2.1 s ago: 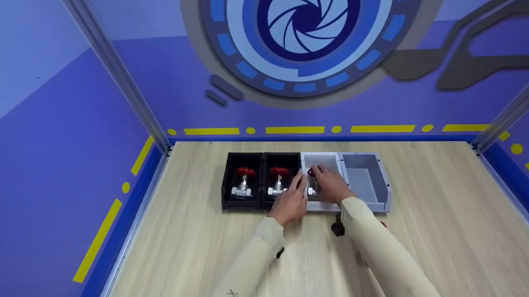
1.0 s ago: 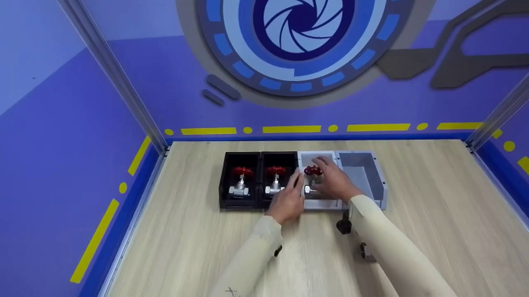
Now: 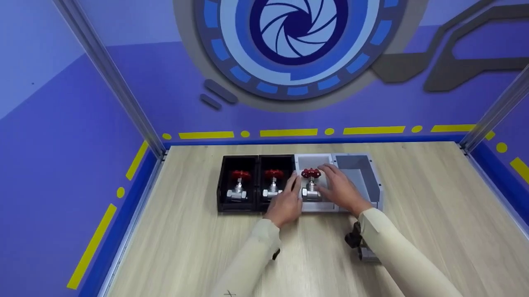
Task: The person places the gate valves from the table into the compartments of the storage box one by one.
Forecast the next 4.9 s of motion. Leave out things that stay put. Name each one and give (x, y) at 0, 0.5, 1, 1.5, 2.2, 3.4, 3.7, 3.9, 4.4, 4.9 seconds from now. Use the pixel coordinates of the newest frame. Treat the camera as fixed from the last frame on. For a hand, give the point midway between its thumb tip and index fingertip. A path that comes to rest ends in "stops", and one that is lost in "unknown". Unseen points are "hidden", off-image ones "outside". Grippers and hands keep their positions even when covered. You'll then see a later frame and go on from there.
left hand: (304, 189) (304, 189) (304, 189) (304, 188) (314, 187) (338, 192) (340, 193) stops
right hand: (319, 179) (324, 182) (327, 184) (336, 187) (345, 196) (362, 224) (365, 236) (365, 241) (365, 243) (362, 245)

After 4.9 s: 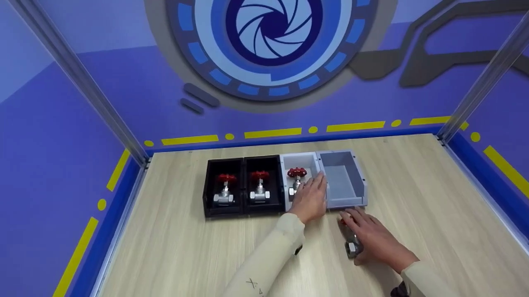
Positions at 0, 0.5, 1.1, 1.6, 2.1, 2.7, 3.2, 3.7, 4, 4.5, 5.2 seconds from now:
metal gate valve with red handwheel: (352, 236) (353, 237) (352, 236) (353, 236) (352, 234) (352, 227) (352, 219) (352, 209) (351, 202) (349, 193) (346, 186)
right hand: (349, 240) (350, 238) (351, 237) (351, 236) (349, 234) (349, 227) (350, 220) (350, 211) (350, 204) (348, 196) (345, 188)

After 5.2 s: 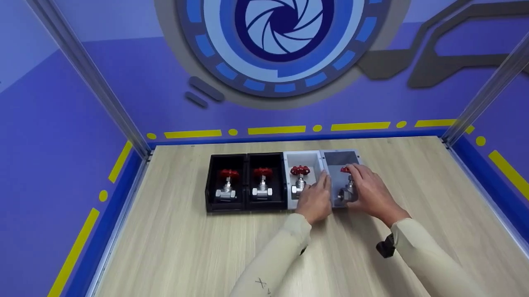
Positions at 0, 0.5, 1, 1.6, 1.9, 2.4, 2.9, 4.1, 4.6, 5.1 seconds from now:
metal gate valve with red handwheel: (350, 186) (349, 182) (349, 181) (345, 180) (345, 179) (343, 179) (341, 179) stops
right hand: (348, 188) (347, 184) (348, 182) (344, 181) (344, 180) (342, 180) stops

